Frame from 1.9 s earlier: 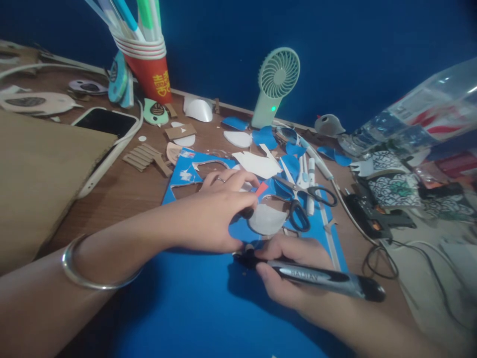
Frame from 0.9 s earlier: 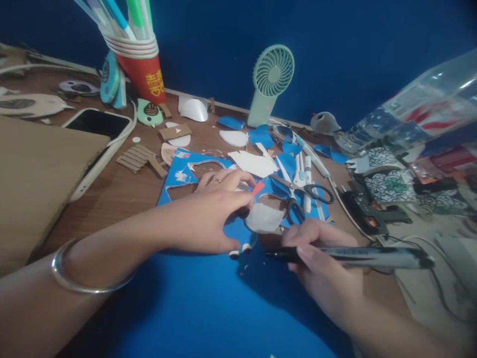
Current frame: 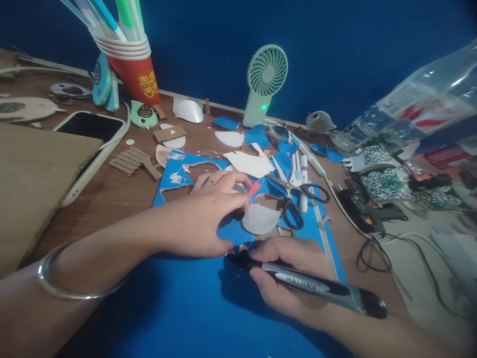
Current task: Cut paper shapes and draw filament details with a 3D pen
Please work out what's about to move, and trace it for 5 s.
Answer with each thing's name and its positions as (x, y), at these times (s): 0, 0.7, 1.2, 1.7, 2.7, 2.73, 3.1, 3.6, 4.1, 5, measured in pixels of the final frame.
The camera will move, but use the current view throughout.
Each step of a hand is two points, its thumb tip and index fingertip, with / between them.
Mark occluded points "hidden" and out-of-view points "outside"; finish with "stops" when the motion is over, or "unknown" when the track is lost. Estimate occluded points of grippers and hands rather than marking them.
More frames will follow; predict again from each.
black and silver marker: (307, 283) (302, 283) (301, 281) (299, 281) (313, 268) (311, 270) (309, 273) (336, 261) (315, 264) (313, 265)
left hand: (231, 242)/(236, 223) (234, 245)/(241, 224) (231, 245)/(240, 225) (232, 245)/(241, 224) (232, 244)/(240, 225) (233, 244)/(240, 225) (232, 244)/(240, 225) (238, 238)/(239, 223) (247, 240)/(239, 227) (247, 239)/(240, 227)
right hand: (255, 272)/(256, 271) (251, 273)/(254, 271) (251, 269)/(256, 272) (248, 274)/(253, 275) (261, 257)/(264, 262) (259, 259)/(264, 264) (259, 263)/(268, 271) (280, 250)/(288, 267) (266, 255)/(275, 269) (265, 257)/(277, 271)

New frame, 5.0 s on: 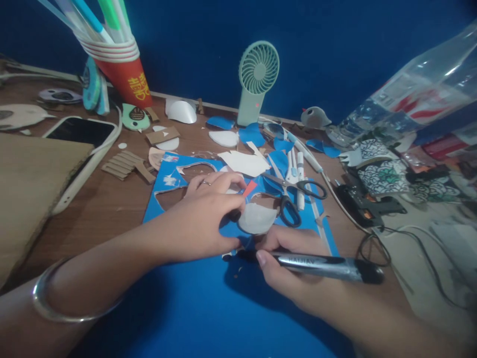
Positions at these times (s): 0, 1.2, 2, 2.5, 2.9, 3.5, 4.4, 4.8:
black and silver marker: (310, 264) (317, 263) (337, 242) (368, 264) hidden hidden hidden hidden
black marker cap: (233, 215) (234, 215) (232, 212) (217, 175) (243, 195) (257, 229) (183, 131) (187, 172)
left hand: (243, 240)/(236, 227) (241, 238)/(234, 226) (244, 240)/(232, 223) (214, 193)/(223, 191) (229, 200)/(238, 201) (239, 223)/(253, 217) (199, 155)/(209, 145) (159, 135)/(173, 131)
right hand: (261, 257)/(273, 271) (265, 249)/(282, 268) (296, 227)/(301, 246) (332, 239)/(304, 250) (294, 242)/(299, 236) (279, 238)/(279, 234) (265, 237)/(259, 229) (258, 245)/(256, 251)

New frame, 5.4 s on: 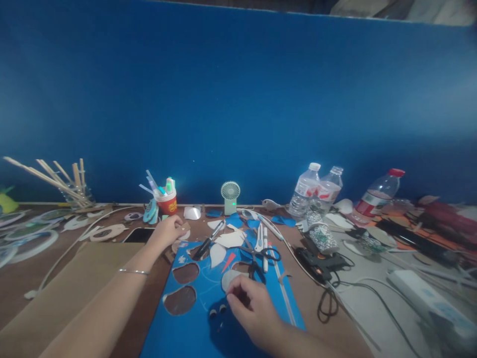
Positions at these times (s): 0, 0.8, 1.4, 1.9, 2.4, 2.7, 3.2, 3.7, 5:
black and silver marker: (211, 239) (211, 239) (211, 239) (211, 239) (211, 239) (211, 239) (211, 240) (212, 243) (238, 304)
small brown cardboard rectangle: hidden hidden (199, 236) (239, 273) (241, 272) (240, 274) (239, 288) (221, 341) (228, 330)
left hand: (186, 230)/(182, 227) (182, 226)/(178, 220) (203, 235)/(200, 234) (228, 288)/(232, 270) (227, 312)/(231, 266) (225, 294)/(224, 252) (203, 248)/(207, 239) (204, 250)/(198, 250) (195, 257)/(189, 271)
right hand: (232, 297)/(230, 302) (231, 298)/(229, 302) (238, 280)/(236, 280) (251, 264)/(251, 280) (251, 263)/(252, 278) (250, 264)/(250, 279) (246, 268)/(249, 288) (224, 308)/(220, 305) (248, 307)/(241, 308)

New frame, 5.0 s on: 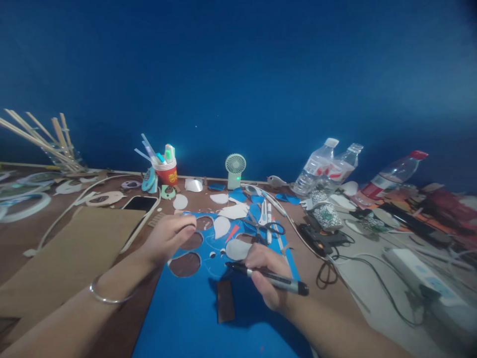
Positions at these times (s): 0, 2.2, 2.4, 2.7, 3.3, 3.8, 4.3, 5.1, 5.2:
black and silver marker: (268, 277) (251, 259) (249, 260) (249, 261) (250, 262) (253, 264) stops
left hand: (199, 226)/(193, 239) (220, 337)/(223, 336) (223, 337)/(223, 329) (224, 348)/(227, 323) (222, 347)/(226, 323) (225, 341)/(229, 319) (229, 342)/(230, 322) (226, 350)/(227, 325) (225, 347)/(227, 326)
right hand: (256, 275)/(249, 275) (232, 268)/(238, 278) (232, 269)/(236, 277) (233, 268)/(238, 277) (233, 269)/(239, 276) (235, 272)/(242, 283) (234, 273)/(239, 280) (233, 279)/(238, 286) (232, 280)/(238, 288)

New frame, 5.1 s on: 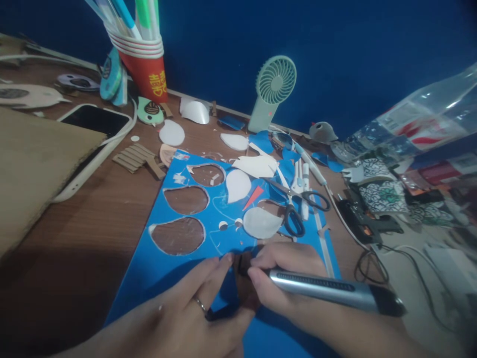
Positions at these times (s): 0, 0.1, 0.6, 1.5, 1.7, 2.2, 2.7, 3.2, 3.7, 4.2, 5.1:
black and silver marker: (323, 287) (323, 288) (322, 287) (322, 280) (321, 279) (321, 271) (320, 260) (319, 260) (325, 260) (325, 261) (330, 257)
left hand: outside/(237, 323) (234, 357)/(236, 323) (235, 351)/(243, 324) (230, 353)/(244, 326) outside/(235, 337) outside/(233, 338) unknown
right hand: (254, 270)/(261, 281) (252, 272)/(260, 284) (252, 276)/(265, 290) (258, 279)/(282, 295) (261, 278)/(285, 293) (263, 274)/(291, 289) (258, 250)/(270, 266) (256, 248)/(274, 268) (263, 248)/(282, 270) (261, 250)/(278, 270) (269, 254)/(293, 272)

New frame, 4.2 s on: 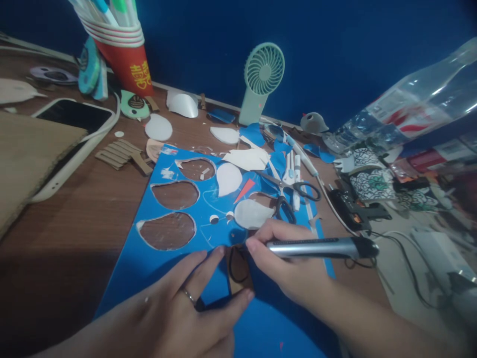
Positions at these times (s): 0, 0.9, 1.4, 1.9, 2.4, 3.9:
left hand: (213, 347)/(223, 330) (216, 338)/(228, 326) (216, 337)/(224, 325) (212, 323)/(224, 323) (215, 342)/(222, 331) (217, 342)/(223, 331)
right hand: (250, 242)/(267, 260) (258, 245)/(282, 261) (258, 243)/(278, 261) (259, 249)/(284, 263) (257, 258)/(281, 271) (258, 259)/(286, 273)

